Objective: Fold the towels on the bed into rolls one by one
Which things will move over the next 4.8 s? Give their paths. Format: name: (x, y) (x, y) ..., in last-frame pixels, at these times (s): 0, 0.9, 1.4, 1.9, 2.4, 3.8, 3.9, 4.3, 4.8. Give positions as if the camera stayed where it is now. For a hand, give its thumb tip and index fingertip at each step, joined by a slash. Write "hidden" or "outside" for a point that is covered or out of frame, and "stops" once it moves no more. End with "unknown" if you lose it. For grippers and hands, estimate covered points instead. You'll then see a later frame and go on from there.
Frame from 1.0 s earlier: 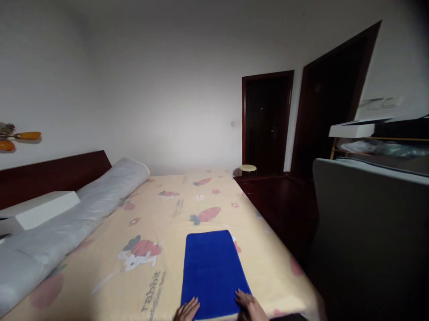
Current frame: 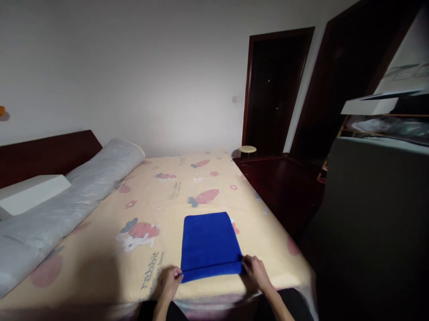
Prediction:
blue towel: (210, 247) (210, 248) (211, 249) (211, 247) (211, 247) (211, 248) (211, 247) (210, 253) (210, 256)
left hand: (180, 275)/(182, 276) (191, 278)/(187, 274) (224, 294)/(221, 270) (216, 291)/(216, 272) (189, 283)/(187, 267) (182, 288)/(192, 276) (181, 285)/(191, 276) (178, 294)/(186, 287) (185, 301)/(192, 287)
right hand: (245, 262)/(242, 265) (237, 270)/(239, 270) (236, 271)/(236, 270) (217, 290)/(215, 271) (236, 284)/(238, 268) (250, 277)/(239, 269) (249, 274)/(239, 270) (248, 278)/(243, 278) (251, 291)/(242, 279)

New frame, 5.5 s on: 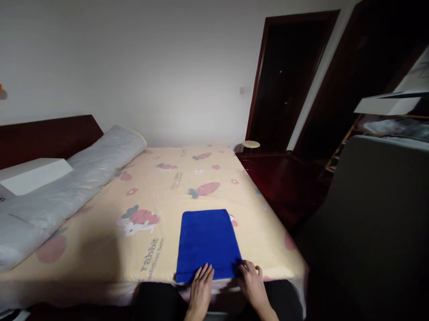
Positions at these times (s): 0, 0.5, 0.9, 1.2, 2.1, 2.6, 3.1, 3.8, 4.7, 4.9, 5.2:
left hand: (205, 280)/(216, 268) (198, 282)/(212, 268) (183, 278)/(192, 271) (180, 272)/(183, 271) (193, 262)/(197, 256) (200, 261)/(203, 250) (203, 261)/(208, 248) (203, 258)/(207, 244) (200, 265)/(205, 252) (204, 271)/(211, 258) (188, 273)/(197, 259)
right hand: (243, 278)/(235, 267) (227, 281)/(215, 263) (240, 276)/(229, 259) (238, 264)/(236, 263) (224, 262)/(217, 255) (216, 262)/(212, 251) (211, 261)/(206, 248) (212, 258)/(206, 246) (221, 263)/(214, 252) (217, 271)/(209, 260) (234, 269)/(224, 257)

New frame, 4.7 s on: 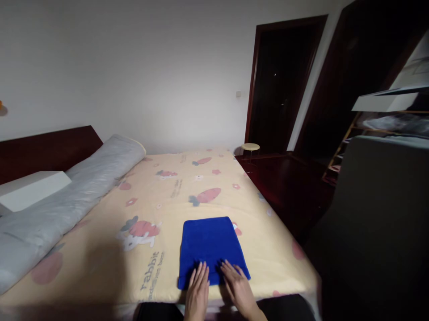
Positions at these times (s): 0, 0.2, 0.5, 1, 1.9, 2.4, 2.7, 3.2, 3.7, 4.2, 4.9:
left hand: (203, 283)/(208, 267) (208, 289)/(215, 274) (190, 291)/(200, 275) (185, 287)/(195, 278) (178, 285)/(181, 276) (202, 280)/(205, 269) (194, 279)/(199, 267) (190, 273)/(191, 263) (189, 269)/(190, 256) (209, 282)/(212, 266) (186, 287)/(194, 272)
right hand: (226, 279)/(218, 267) (222, 289)/(213, 276) (240, 286)/(229, 272) (243, 277)/(233, 272) (244, 275)/(239, 265) (224, 275)/(218, 265) (227, 273)/(222, 262) (231, 263)/(230, 253) (229, 259)/(228, 249) (215, 283)/(209, 267) (241, 279)/(231, 267)

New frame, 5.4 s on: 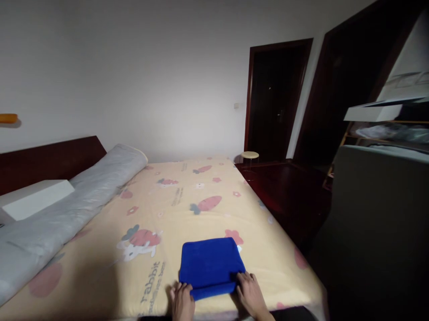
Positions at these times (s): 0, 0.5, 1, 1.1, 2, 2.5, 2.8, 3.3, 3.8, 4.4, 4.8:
left hand: (186, 298)/(192, 287) (206, 288)/(211, 276) (199, 284)/(202, 272) (208, 282)/(210, 269) (195, 276)/(194, 262) (209, 292)/(216, 279) (193, 294)/(200, 279) (192, 295)/(198, 286) (201, 289)/(208, 275) (198, 281)/(202, 268) (199, 276)/(199, 262)
right hand: (240, 286)/(234, 279) (218, 290)/(210, 276) (228, 275)/(224, 265) (218, 279)/(212, 267) (231, 265)/(230, 255) (223, 292)/(213, 279) (235, 287)/(226, 273) (233, 288)/(228, 284) (219, 288)/(211, 275) (221, 276)/(217, 264) (226, 268)/(224, 258)

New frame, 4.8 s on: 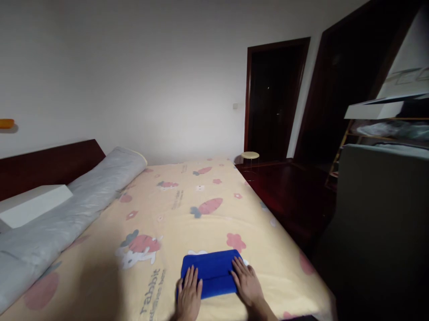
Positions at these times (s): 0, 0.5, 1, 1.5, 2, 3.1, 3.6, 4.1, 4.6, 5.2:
blue towel: (212, 274) (213, 274) (214, 274) (213, 285) (213, 280) (213, 281) (213, 281) (213, 274) (211, 269) (211, 265)
left hand: (201, 284)/(200, 268) (197, 291)/(202, 273) (193, 301)/(202, 279) (193, 296)/(198, 287) (209, 290)/(211, 276) (192, 285)/(191, 272) (209, 304)/(215, 284) (191, 286)/(196, 272) (193, 275)/(198, 260) (194, 277)/(199, 257)
right hand: (229, 274)/(227, 263) (234, 290)/(224, 269) (242, 290)/(231, 274) (241, 289)/(234, 287) (219, 290)/(214, 275) (235, 275)/(233, 268) (230, 298)/(221, 280) (236, 280)/(228, 265) (230, 273)/(221, 253) (226, 270)/(222, 253)

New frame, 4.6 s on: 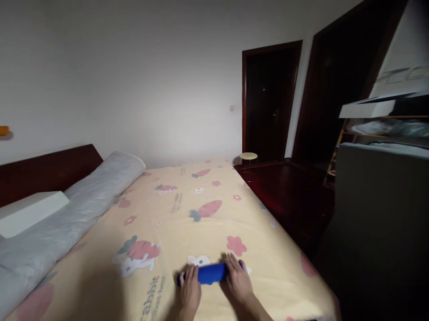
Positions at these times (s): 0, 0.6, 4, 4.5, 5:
blue towel: (211, 274) (211, 270) (265, 222) (277, 246) (279, 247)
left hand: (193, 281)/(198, 265) (194, 283)/(199, 262) outside/(215, 295) unknown
right hand: (230, 278)/(221, 257) (227, 275)/(222, 257) (263, 204)/(263, 197) (302, 274)/(289, 257) (293, 273)/(294, 262)

